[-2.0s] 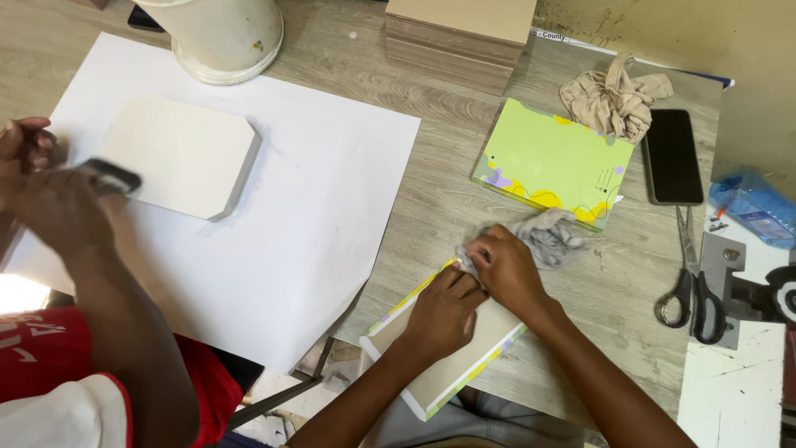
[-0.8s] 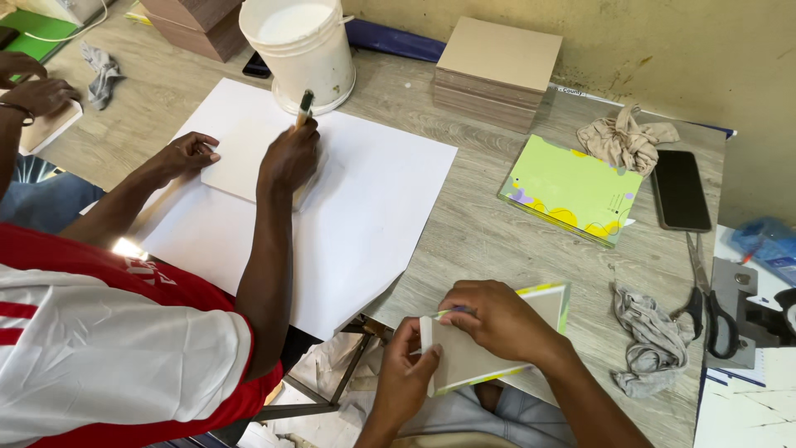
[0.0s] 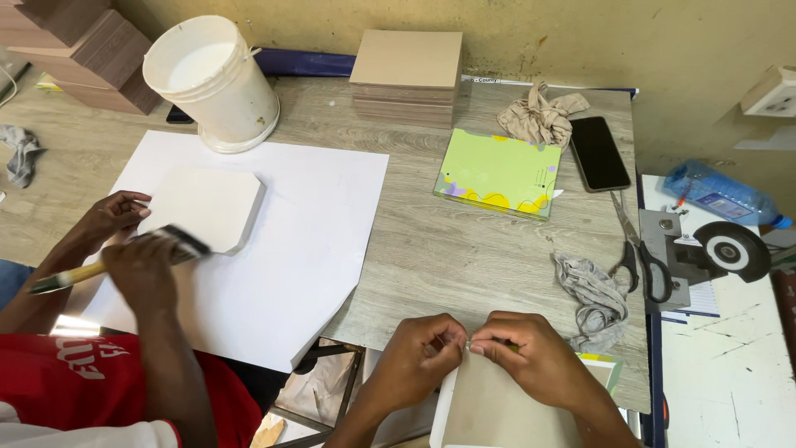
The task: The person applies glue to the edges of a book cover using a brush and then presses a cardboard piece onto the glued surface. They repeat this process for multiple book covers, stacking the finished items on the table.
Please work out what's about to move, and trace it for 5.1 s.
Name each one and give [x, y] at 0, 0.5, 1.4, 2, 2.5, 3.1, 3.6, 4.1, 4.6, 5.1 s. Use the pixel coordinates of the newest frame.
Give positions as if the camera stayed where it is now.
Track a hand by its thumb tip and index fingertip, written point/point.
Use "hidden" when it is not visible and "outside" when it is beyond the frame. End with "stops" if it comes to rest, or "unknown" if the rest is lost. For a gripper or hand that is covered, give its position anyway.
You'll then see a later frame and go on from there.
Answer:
green-edged cardboard book cover: [522, 404] [536, 392] [490, 371] [466, 346] [467, 405] [460, 402] [452, 393] [468, 378] [470, 394] [460, 313]
left hand: [455, 345]/[461, 353] [484, 339]/[489, 336] [417, 341]/[432, 315] [406, 316]/[419, 336] [484, 352]/[480, 354] [477, 326]/[485, 347] [458, 327]/[453, 347] [413, 307]/[414, 329] [434, 337]/[447, 337] [454, 260]/[444, 234]
right hand: [472, 343]/[470, 355] [496, 341]/[492, 345] [519, 316]/[516, 323] [547, 291]/[511, 297] [499, 348]/[502, 350] [493, 358]/[479, 334] [477, 322]/[474, 329] [516, 307]/[532, 338] [507, 335]/[496, 337] [466, 275]/[489, 249]

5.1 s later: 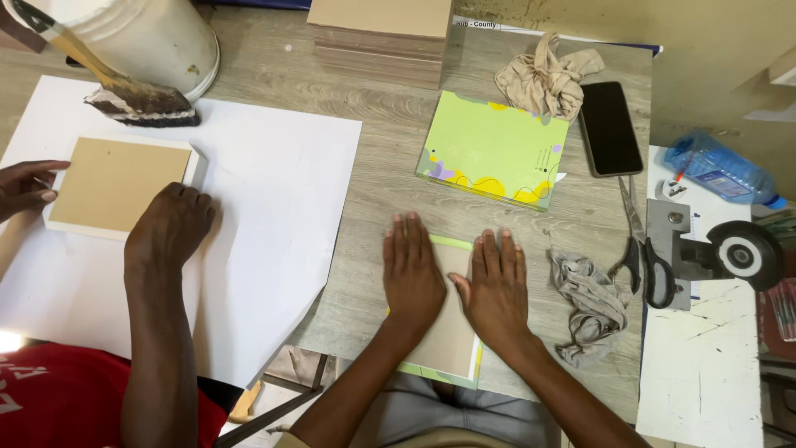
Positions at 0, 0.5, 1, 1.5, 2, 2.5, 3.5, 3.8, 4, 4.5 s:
green-edged cardboard book cover: [442, 314] [438, 312] [435, 339] [413, 343] [417, 344] [418, 344] [457, 379] [465, 444] outside outside
grey rag: [590, 306] [590, 306] [568, 272] [485, 250] [480, 244] [468, 241] [592, 348] stops
left hand: [436, 258]/[426, 227] [443, 259]/[451, 238] [427, 299]/[451, 282] [406, 295]/[425, 292] [407, 297]/[428, 297] [408, 300]/[428, 299] [441, 332]/[438, 289] [442, 412]/[455, 370] [438, 403]/[451, 378] [440, 418]/[439, 410]
right hand: [449, 274]/[477, 243] [459, 300]/[460, 265] [541, 318]/[545, 302] [478, 314]/[472, 314] [482, 310]/[481, 314] [466, 307]/[464, 306] [500, 340]/[493, 312] [508, 402]/[488, 365] [493, 413]/[470, 376] [501, 437]/[514, 421]

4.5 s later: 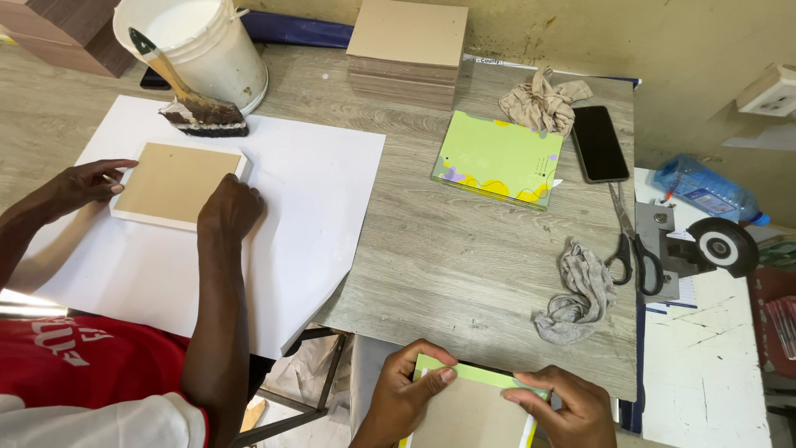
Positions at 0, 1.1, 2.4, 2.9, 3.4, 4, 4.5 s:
green-edged cardboard book cover: [473, 417] [426, 352] [494, 183] [495, 171] hidden hidden hidden
stack of green book covers: [499, 159] [499, 159] [499, 159] [499, 159] [461, 238] [466, 251] [465, 245]
left hand: [452, 370]/[451, 367] [331, 291]/[364, 308] [424, 208]/[435, 220] [461, 146]/[446, 154] [419, 239]/[410, 215] [420, 259]/[420, 242] [443, 246]/[439, 237]

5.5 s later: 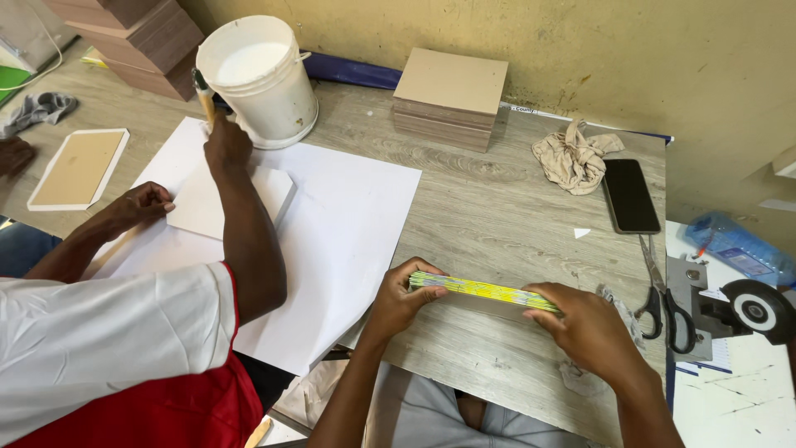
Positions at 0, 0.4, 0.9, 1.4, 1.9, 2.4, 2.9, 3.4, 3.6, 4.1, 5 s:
stack of green book covers: [483, 292] [488, 301] [497, 345] [507, 315] [492, 311] [501, 306] [497, 301] [493, 258] [503, 278] [512, 271] [489, 278]
left hand: [446, 286]/[442, 278] [432, 280]/[438, 275] [430, 287]/[447, 294] [439, 271]/[455, 289] [420, 292]/[441, 301] [423, 282]/[454, 295] [441, 300]/[449, 293] [528, 270]/[489, 253] [525, 272]/[509, 275] [522, 282]/[486, 262] [479, 284]/[462, 267]
right hand: [523, 313]/[522, 291] [558, 317]/[544, 299] [577, 311]/[559, 313] [596, 293]/[566, 304] [578, 314]/[551, 321] [580, 301]/[563, 309] [577, 290]/[560, 301] [501, 304]/[502, 294] [509, 312]/[505, 320] [527, 286]/[531, 242] [529, 305]/[500, 253]

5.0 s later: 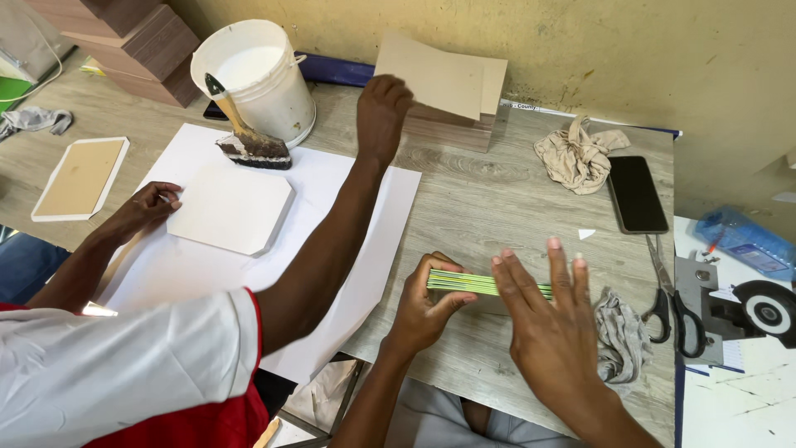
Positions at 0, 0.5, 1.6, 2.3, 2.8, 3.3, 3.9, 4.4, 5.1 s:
stack of green book covers: [485, 286] [498, 279] [492, 272] [492, 264] [495, 278] [494, 288] [498, 300] [504, 210] [503, 204]
left hand: [475, 292]/[459, 275] [459, 280]/[460, 259] [455, 279]/[456, 268] [458, 280]/[455, 268] [435, 280]/[433, 266] [437, 301]/[448, 279] [438, 306]/[447, 289] [463, 197]/[453, 204] [459, 185]/[445, 180]
right hand: [528, 313]/[495, 261] [486, 303]/[441, 248] [459, 274]/[450, 258] [456, 270]/[455, 240] [557, 292]/[563, 274] [547, 302]/[548, 287] [549, 311]/[547, 290] [550, 202]/[557, 200] [548, 194]/[561, 201]

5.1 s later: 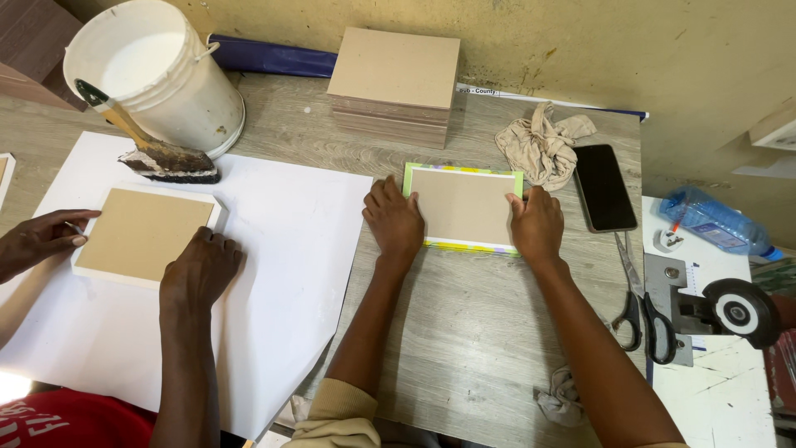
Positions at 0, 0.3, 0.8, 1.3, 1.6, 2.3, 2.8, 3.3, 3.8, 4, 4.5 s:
white-edged cardboard book cover: [147, 234] [147, 234] [147, 234] [147, 234] [147, 234] [147, 234] [147, 234] [147, 234] [147, 234] [335, 244] [408, 333]
left hand: [413, 193]/[397, 186] [429, 194]/[408, 172] [428, 193]/[405, 171] [435, 223]/[405, 197] [418, 251]/[403, 225] [408, 243]/[392, 224] [424, 320]/[404, 289] [289, 362]/[285, 342] [264, 303]/[269, 296] [288, 285]/[290, 280] [377, 398]/[367, 358]
right hand: [510, 194]/[525, 200] [515, 190]/[525, 176] [486, 239]/[513, 220] [482, 251]/[513, 232] [481, 251]/[514, 231] [487, 253]/[525, 234] [496, 293]/[519, 264] [547, 390]/[537, 377] [568, 369]/[561, 357] [564, 367]/[556, 356] [477, 376]/[468, 326]

